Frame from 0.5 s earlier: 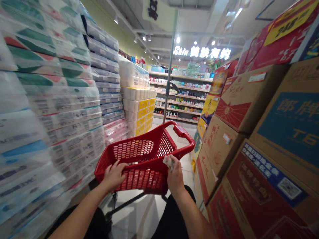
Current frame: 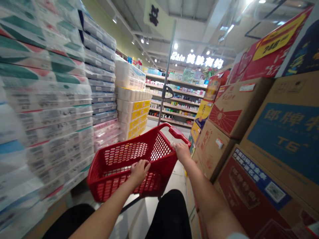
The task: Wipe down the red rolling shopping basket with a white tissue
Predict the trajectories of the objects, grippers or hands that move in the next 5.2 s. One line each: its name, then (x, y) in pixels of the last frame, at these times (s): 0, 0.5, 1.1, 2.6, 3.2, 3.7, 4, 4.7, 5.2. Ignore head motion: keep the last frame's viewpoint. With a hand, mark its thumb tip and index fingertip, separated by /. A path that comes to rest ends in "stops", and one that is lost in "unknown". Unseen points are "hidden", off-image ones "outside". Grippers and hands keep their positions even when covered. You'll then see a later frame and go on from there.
red rolling shopping basket: (137, 166) (137, 160) (137, 158) (135, 157) (137, 158) (137, 160) (137, 162) (137, 163) (134, 165)
white tissue: (173, 145) (159, 150) (171, 140) (128, 150) (129, 155) (114, 171) (124, 155) (113, 181) (109, 188)
left hand: (149, 163)/(149, 164) (133, 161)/(134, 162) (148, 157)/(151, 160) (120, 147)/(125, 145) (126, 158)/(131, 150) (127, 151)/(121, 159) (123, 154)/(120, 159) (125, 156)/(120, 164) (125, 157)/(121, 163)
right hand: (176, 146)/(174, 146) (162, 153)/(163, 153) (171, 143)/(170, 143) (135, 158)/(125, 151) (150, 143)/(148, 144) (146, 147)/(148, 151) (148, 148)/(149, 151) (150, 150)/(150, 153) (150, 150)/(149, 153)

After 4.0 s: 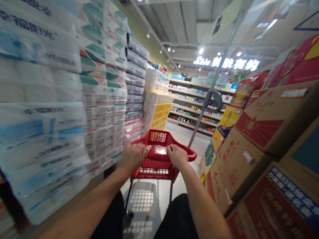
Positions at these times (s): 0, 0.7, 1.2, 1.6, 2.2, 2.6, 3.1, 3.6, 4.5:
white tissue: (148, 148) (138, 168) (134, 173) (139, 163) (145, 151) (148, 143) hidden hidden (144, 160)

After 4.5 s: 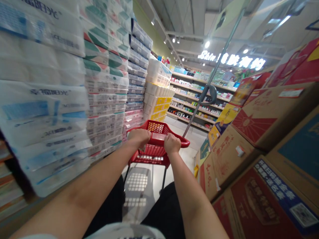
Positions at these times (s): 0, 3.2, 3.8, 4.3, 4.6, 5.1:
white tissue: (143, 147) hidden (149, 133) stops

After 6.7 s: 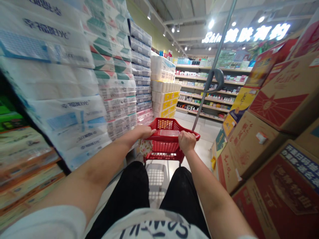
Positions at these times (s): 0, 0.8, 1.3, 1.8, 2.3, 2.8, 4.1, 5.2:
white tissue: (145, 147) (150, 131) (149, 143) (148, 147) (149, 146) (148, 150) (149, 146) hidden
left hand: (157, 130)/(149, 134) (152, 132)/(151, 133) (156, 129)/(152, 135) (159, 130)/(153, 135) (160, 131)/(154, 135) (160, 130)/(154, 134) (157, 128)/(151, 134) (147, 135)/(149, 130)
right hand: (182, 132)/(181, 137) (181, 132)/(181, 137) (180, 131)/(180, 136) (181, 132)/(180, 136) (180, 131)/(180, 136) (180, 131)/(179, 136) (177, 131)/(176, 135) (177, 130)/(175, 135)

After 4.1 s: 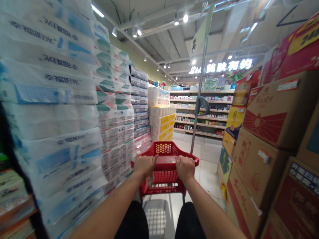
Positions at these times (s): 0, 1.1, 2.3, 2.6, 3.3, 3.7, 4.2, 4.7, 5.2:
white tissue: (150, 180) hidden (150, 160) (151, 152) (169, 160) stops
left hand: (157, 156)/(152, 164) (148, 166)/(150, 159) (152, 158)/(150, 163) (152, 153)/(153, 151) (171, 160)/(170, 159) stops

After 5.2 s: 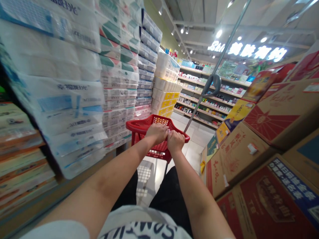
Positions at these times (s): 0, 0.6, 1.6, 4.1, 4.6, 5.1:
white tissue: (167, 131) hidden (165, 135) (164, 136) (166, 135) (166, 138)
left hand: (169, 130)/(167, 130) (170, 131)/(165, 132) (165, 135)/(161, 135) unknown
right hand: (171, 132)/(171, 136) (172, 132)/(171, 137) (169, 135)/(169, 138) (167, 126)/(167, 130) (169, 128)/(169, 130) (170, 130)/(170, 132)

